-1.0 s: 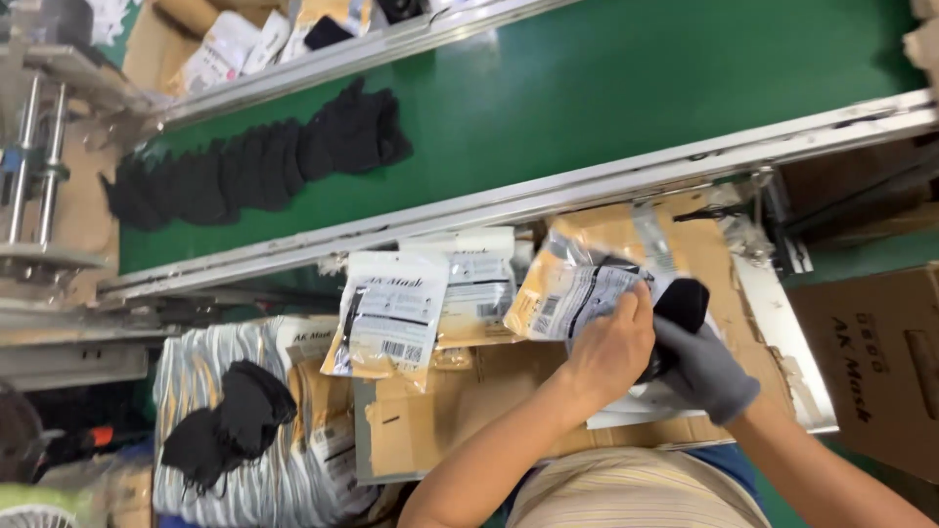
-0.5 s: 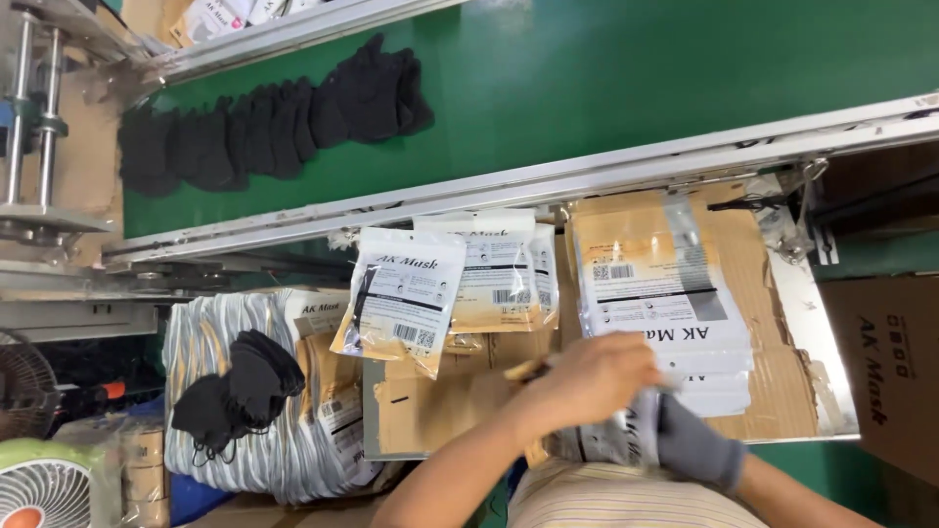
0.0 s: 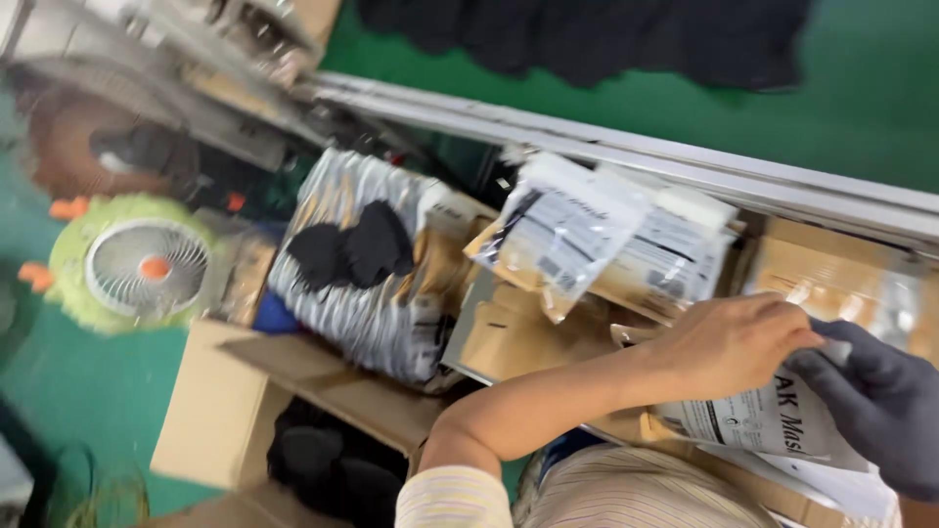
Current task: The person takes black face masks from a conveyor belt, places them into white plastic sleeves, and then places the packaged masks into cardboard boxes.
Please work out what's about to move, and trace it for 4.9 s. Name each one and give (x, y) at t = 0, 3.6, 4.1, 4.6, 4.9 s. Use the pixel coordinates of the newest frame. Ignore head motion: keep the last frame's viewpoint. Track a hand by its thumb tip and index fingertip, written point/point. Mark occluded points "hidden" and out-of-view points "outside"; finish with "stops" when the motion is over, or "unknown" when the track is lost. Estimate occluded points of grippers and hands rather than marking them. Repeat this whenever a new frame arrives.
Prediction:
white and orange plastic mask sleeve: (741, 403) (636, 262) stops
small bunch of black masks: (370, 246) (336, 246) (362, 244) outside (760, 21)
left hand: (793, 344)/(797, 330) (376, 243)/(361, 246) (359, 253)/(343, 250) (518, 51)/outside (690, 129)/(695, 65)

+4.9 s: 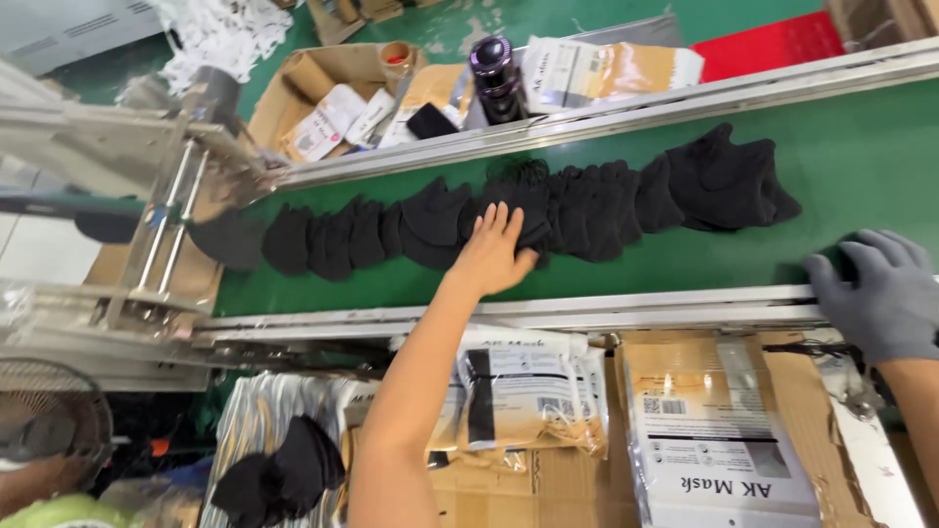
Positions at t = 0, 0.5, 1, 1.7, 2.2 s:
small bunch of black masks: (516, 195) (540, 186) (616, 172) (652, 174) hidden
large batch of black masks: (609, 201) (609, 201) (671, 187) (685, 202) (694, 334)
left hand: (530, 255)/(515, 209) (539, 230)/(538, 197) (645, 238)/(632, 187) (664, 212)/(667, 182) (714, 420)/(654, 322)
right hand: (819, 265)/(849, 261) (801, 263)/(832, 257) (828, 208)/(887, 200) (742, 202)/(763, 192) (692, 446)/(743, 327)

